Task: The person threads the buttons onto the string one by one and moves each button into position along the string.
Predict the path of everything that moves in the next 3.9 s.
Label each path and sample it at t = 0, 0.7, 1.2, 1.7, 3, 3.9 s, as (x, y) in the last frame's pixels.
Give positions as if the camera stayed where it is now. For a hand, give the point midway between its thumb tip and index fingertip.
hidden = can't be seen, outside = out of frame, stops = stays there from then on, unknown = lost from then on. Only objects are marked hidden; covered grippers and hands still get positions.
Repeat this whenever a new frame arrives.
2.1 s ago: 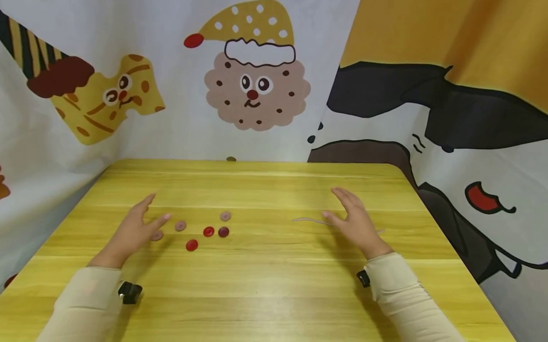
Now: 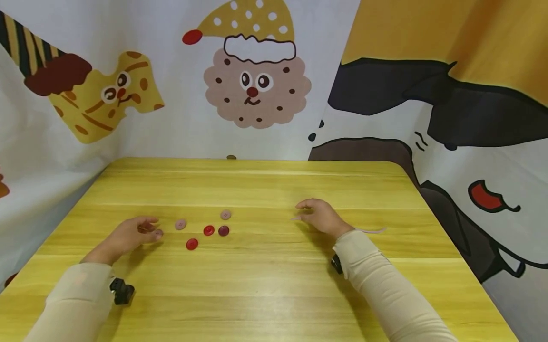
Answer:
pale pink button: (158, 234) (156, 234) (157, 233) (157, 235) (155, 233) (168, 212)
left hand: (160, 229) (160, 235) (160, 234) (159, 238) (157, 233) (169, 210)

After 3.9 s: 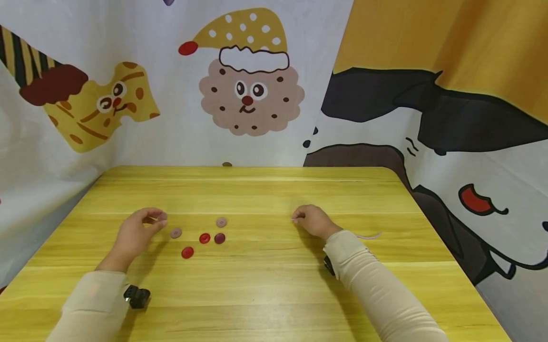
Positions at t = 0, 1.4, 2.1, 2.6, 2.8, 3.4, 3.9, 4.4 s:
pale pink button: (164, 219) (228, 208) (252, 216) (266, 220) (268, 221) (276, 223) (279, 225) (281, 225)
thin pink string: (366, 237) (358, 236) (352, 236) (345, 237) (342, 237) (340, 239) stops
left hand: (164, 218) (230, 206) (254, 214) (267, 217) (270, 219) (279, 223) (281, 225) (283, 226)
right hand: (295, 222) (301, 218) (298, 221) (293, 226) (290, 226) (287, 227) stops

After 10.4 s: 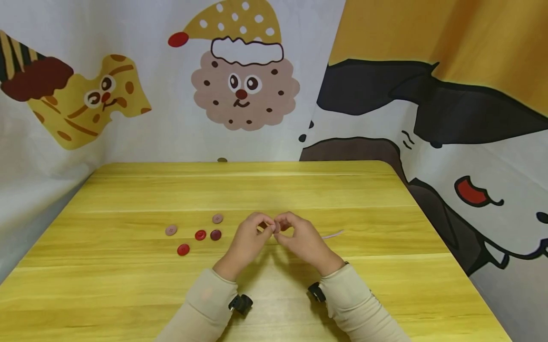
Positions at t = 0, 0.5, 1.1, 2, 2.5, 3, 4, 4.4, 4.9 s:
pale pink button: (277, 227) (278, 229) (286, 229) (302, 226) (308, 226) (315, 227) (325, 227) stops
thin pink string: (330, 236) (332, 235) (276, 225) (288, 224) (293, 224) (297, 224) (300, 224) (300, 224) (302, 228)
left hand: (277, 228) (273, 225) (270, 223) stops
right hand: (275, 231) (278, 232) (285, 232) (302, 230) (309, 229) (315, 229) (326, 230) stops

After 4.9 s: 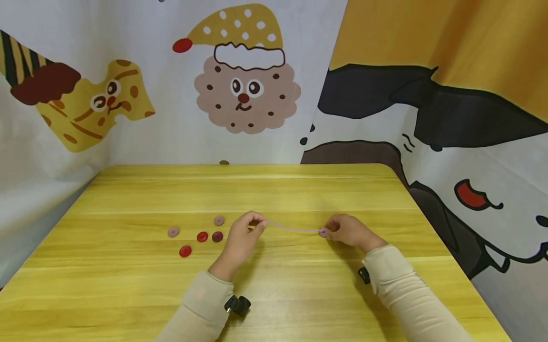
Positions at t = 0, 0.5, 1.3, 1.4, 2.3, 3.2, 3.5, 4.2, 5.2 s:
thin pink string: (302, 230) (303, 234) (284, 234) (282, 232) (332, 236) stops
left hand: (268, 224) (269, 225) (273, 228) (272, 228) (272, 229) (260, 225) (246, 220) (215, 218) (190, 240)
right hand: (325, 232) (316, 226) (291, 225) (288, 226) (273, 231) (276, 231) (278, 231) (282, 232) (283, 231)

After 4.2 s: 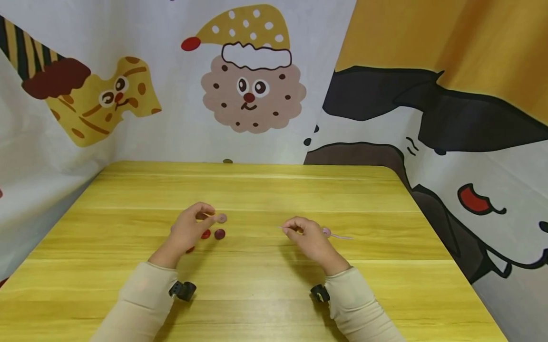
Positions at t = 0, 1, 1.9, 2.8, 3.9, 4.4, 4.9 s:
red button: (190, 250) (190, 250) (188, 247) (189, 245) (205, 221) (220, 217) (239, 216)
left hand: (218, 216) (193, 236) (191, 251) (192, 252) (207, 225) (222, 219) (243, 219)

